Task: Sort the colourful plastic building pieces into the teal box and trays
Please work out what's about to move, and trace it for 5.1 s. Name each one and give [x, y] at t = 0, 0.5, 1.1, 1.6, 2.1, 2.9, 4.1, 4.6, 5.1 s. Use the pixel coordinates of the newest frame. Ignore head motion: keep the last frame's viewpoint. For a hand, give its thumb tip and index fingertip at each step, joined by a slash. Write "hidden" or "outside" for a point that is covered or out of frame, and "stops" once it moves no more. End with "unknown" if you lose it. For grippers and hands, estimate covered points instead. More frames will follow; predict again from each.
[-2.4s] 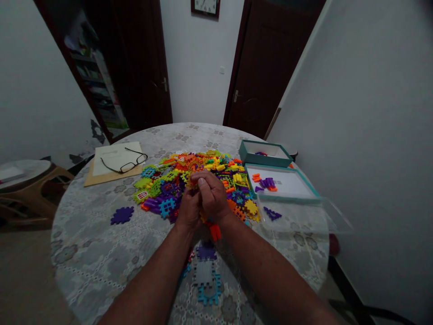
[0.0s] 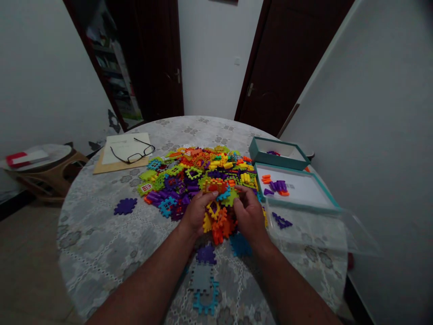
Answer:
lime green toothed square piece: [231, 197] [234, 196] [223, 204] [228, 199] [240, 189] [277, 153] hidden hidden hidden
orange toothed piece: [216, 188] [216, 189] [220, 194] [222, 192] [224, 190] [220, 184] [223, 189] [229, 193] [267, 150]
yellow open frame piece: [214, 209] [212, 211] [211, 218] [211, 215] [210, 213] [210, 207] stops
yellow toothed square piece: [207, 223] [204, 225] [200, 228] [201, 227] [201, 226] stops
left hand: [220, 193]/[223, 187] [219, 191]/[223, 189] [225, 200]/[224, 206] unknown
right hand: [234, 199]/[233, 189] [243, 195]/[245, 190] [233, 203]/[230, 194] [233, 202]/[232, 195] [240, 194]/[240, 192] [241, 170]/[240, 170] [257, 161]/[254, 161] [229, 198]/[226, 192] [267, 151]/[267, 145]

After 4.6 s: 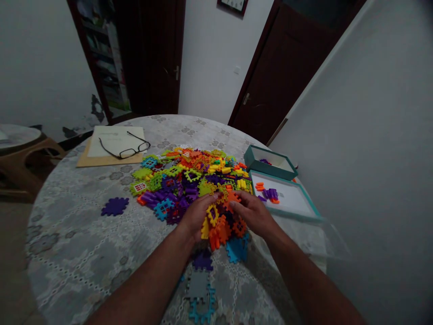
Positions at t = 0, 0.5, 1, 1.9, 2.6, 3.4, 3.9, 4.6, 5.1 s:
orange toothed piece: [230, 199] [264, 160] hidden hidden hidden hidden hidden hidden hidden
yellow open frame piece: [212, 215] [211, 214] [214, 218] [205, 207] [221, 206] [248, 190] hidden hidden hidden
yellow toothed square piece: [205, 229] [203, 229] [205, 232] [202, 223] [214, 215] [227, 207] [226, 205] [240, 206] [262, 159]
purple window piece: hidden hidden hidden hidden hidden [217, 199] [220, 195] [222, 203] [225, 205]
red window piece: hidden hidden hidden hidden [210, 207] hidden hidden [216, 217] [219, 218]
left hand: [220, 197]/[224, 196] [217, 197]/[220, 196] [222, 199]/[226, 199] [206, 189]/[211, 194] [212, 191]/[215, 192] [228, 203]/[222, 198] [224, 205]/[220, 199] [224, 199]/[221, 199] [228, 202]/[222, 199]
right hand: [230, 204]/[226, 197] [264, 161]/[265, 155] [226, 195]/[221, 188] [251, 174]/[248, 169] [225, 216]/[227, 198] [252, 189]/[248, 183] [259, 172]/[258, 169] [244, 204]/[239, 199] [263, 163]/[266, 159]

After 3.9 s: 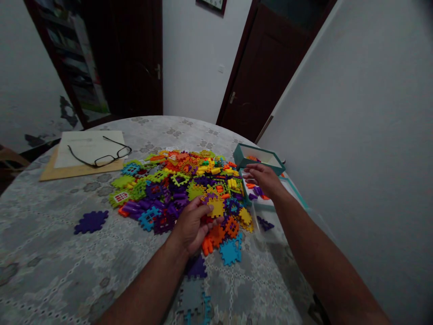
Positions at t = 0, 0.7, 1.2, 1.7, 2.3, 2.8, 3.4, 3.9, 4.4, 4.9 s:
yellow toothed square piece: [216, 208] [231, 207] [250, 157] hidden hidden hidden hidden hidden hidden hidden
small yellow building piece: hidden hidden hidden [228, 205] [250, 156] hidden hidden hidden hidden hidden
purple window piece: [210, 198] [212, 207] [215, 208] [217, 210] [216, 204] [224, 205] [238, 193] hidden hidden hidden
red window piece: hidden [207, 222] [209, 223] [210, 220] [212, 218] [216, 222] [218, 216] [214, 210] [219, 214] [237, 192]
left hand: [214, 208]/[210, 202] [214, 202]/[211, 202] [218, 205]/[212, 202] [217, 205]/[219, 204] [212, 207]/[213, 202] [218, 209]/[220, 206] [218, 216]/[218, 201] [217, 207]/[216, 201] [224, 209]/[223, 202] [220, 211]/[218, 198]
right hand: [248, 171]/[247, 168] [235, 204]/[230, 200] [252, 162]/[254, 157] [229, 206]/[225, 196] [252, 159]/[253, 155] [230, 204]/[226, 198] [242, 190]/[241, 186] [254, 158]/[257, 155] [225, 212]/[220, 210] [241, 187]/[239, 186]

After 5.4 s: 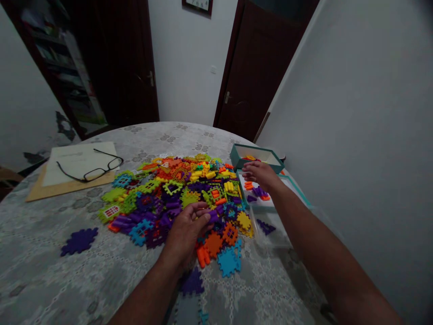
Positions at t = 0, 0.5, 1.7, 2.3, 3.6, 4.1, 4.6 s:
purple ribbed peg piece: [212, 217] [218, 223] hidden hidden hidden hidden hidden
light blue arch frame piece: outside outside outside [196, 282] hidden hidden hidden
grey toothed square piece: [187, 309] [187, 309] [191, 318] [192, 265] hidden hidden hidden
dark purple toothed square piece: [191, 282] [191, 282] [196, 285] [193, 247] hidden hidden hidden
orange solid square piece: [213, 244] [213, 244] [213, 244] [216, 244] [212, 232] [213, 237] [213, 233]
left hand: [212, 212]/[207, 205] [216, 214]/[212, 212] outside/[203, 271] [193, 294]/[190, 252] [195, 234]/[194, 221] [197, 236]/[195, 225] [208, 224]/[201, 218]
right hand: [245, 168]/[245, 166] [221, 226]/[217, 221] [236, 279]/[234, 247] [224, 263]/[225, 232] [211, 245]/[217, 222] [210, 246]/[214, 226] [212, 239]/[214, 223]

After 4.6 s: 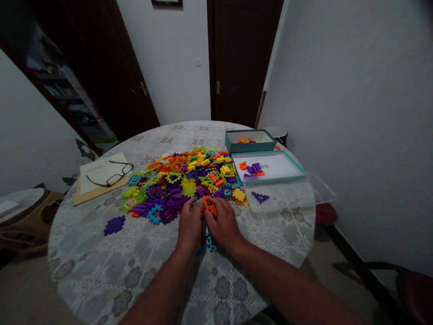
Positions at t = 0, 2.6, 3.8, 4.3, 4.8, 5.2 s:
orange solid square piece: [210, 208] [190, 199] [203, 203] [202, 207] stops
dark purple window piece: hidden hidden [206, 192] [205, 194] [210, 216] [215, 236]
light blue window piece: hidden [184, 184] [191, 185] [189, 184] [200, 182] [196, 180]
left hand: [202, 199]/[199, 198] [180, 183]/[188, 183] [191, 184]/[194, 185] [189, 183]/[194, 190] [202, 183]/[201, 190] [199, 181]/[199, 186]
right hand: [209, 211]/[209, 200] [195, 163]/[198, 159] [213, 193]/[211, 188] [210, 194]/[209, 190] unknown

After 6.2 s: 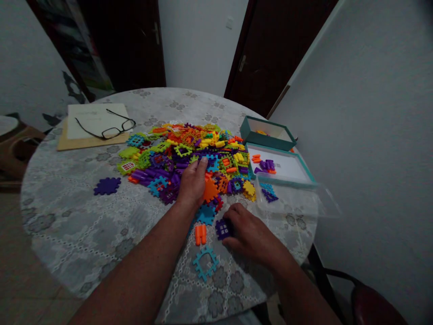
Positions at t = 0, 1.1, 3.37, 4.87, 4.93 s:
orange solid square piece: [210, 189] [211, 191] [231, 182] hidden hidden
dark purple window piece: [224, 228] [252, 127] hidden hidden hidden
light blue window piece: [212, 163] [213, 165] [215, 170] [252, 139] [258, 129]
orange ribbed peg piece: hidden [209, 176] [211, 181] [218, 173] [218, 174]
left hand: [208, 157]/[211, 164] [211, 156]/[215, 167] [211, 163]/[211, 170] [219, 181]/[222, 163] [219, 181]/[222, 163]
right hand: [229, 239]/[222, 222] [255, 133]/[254, 130] [236, 184]/[237, 192] [254, 138]/[256, 134] [258, 131]/[261, 128]

